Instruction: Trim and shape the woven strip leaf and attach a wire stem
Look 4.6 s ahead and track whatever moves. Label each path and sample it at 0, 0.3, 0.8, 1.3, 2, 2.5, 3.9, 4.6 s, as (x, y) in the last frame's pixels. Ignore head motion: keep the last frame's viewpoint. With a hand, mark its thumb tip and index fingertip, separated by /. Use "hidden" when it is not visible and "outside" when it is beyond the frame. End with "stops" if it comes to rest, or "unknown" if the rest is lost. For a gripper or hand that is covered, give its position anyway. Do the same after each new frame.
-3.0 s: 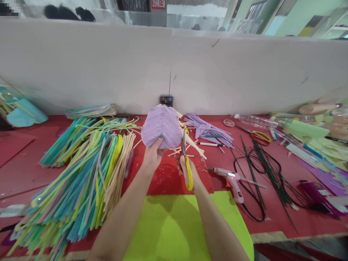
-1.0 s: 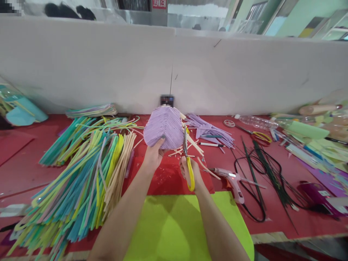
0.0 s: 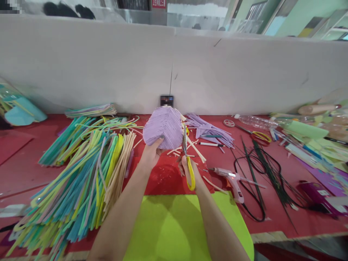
purple and cream woven leaf stack: (164, 129) (165, 129) (164, 129) (165, 129) (165, 130) (167, 131) (171, 133) (172, 135)
left hand: (164, 138)/(161, 130) (165, 139)/(162, 132) (164, 139)/(161, 131) (164, 139)/(161, 131) (165, 139)/(161, 130) (166, 140)/(164, 131) (169, 142)/(168, 134) (171, 143)/(170, 135)

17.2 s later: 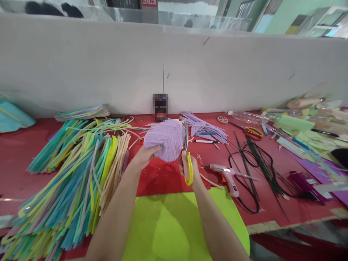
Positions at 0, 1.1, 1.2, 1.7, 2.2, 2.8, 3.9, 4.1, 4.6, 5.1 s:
purple and cream woven leaf stack: (165, 140) (160, 140) (161, 140) (161, 140) (158, 140) (178, 144) (155, 132) stops
large yellow-handled scissors: (188, 153) (186, 154) (186, 154) (186, 153) (188, 152) (206, 149) (187, 153) (185, 155) stops
left hand: (163, 146)/(162, 136) (156, 146)/(155, 137) (156, 147)/(156, 136) (157, 147)/(156, 136) (153, 147)/(153, 136) (168, 149)/(169, 146) (154, 139)/(150, 130) (153, 139)/(150, 131) (153, 139)/(151, 131) (155, 140)/(152, 133)
right hand: (183, 150)/(181, 160) (181, 152)/(177, 160) (182, 152)/(176, 159) (181, 151)/(179, 160) (180, 150)/(181, 160) (187, 147)/(193, 153) (181, 152)/(175, 156) (178, 155)/(172, 158) (177, 155)/(173, 158) (177, 153)/(178, 161)

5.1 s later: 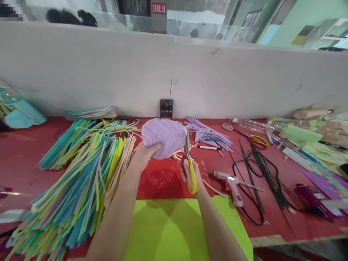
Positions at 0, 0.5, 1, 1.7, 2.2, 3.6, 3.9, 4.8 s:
purple and cream woven leaf stack: (164, 137) (164, 137) (165, 139) (166, 140) (164, 141) (163, 142) (163, 142) (165, 165)
large yellow-handled scissors: (190, 160) (189, 160) (190, 160) (190, 160) (191, 159) (189, 160) (191, 159) (190, 181)
left hand: (162, 144)/(159, 137) (162, 144)/(159, 138) (163, 146)/(160, 137) (164, 146)/(158, 133) (162, 147)/(161, 140) (160, 149)/(158, 141) (160, 149)/(158, 141) (160, 159)/(158, 158)
right hand: (183, 159)/(183, 166) (183, 159)/(182, 169) (185, 158)/(179, 163) (184, 158)/(184, 167) (187, 158)/(181, 166) (183, 158)/(184, 168) (185, 156)/(186, 167) (192, 156)/(186, 160)

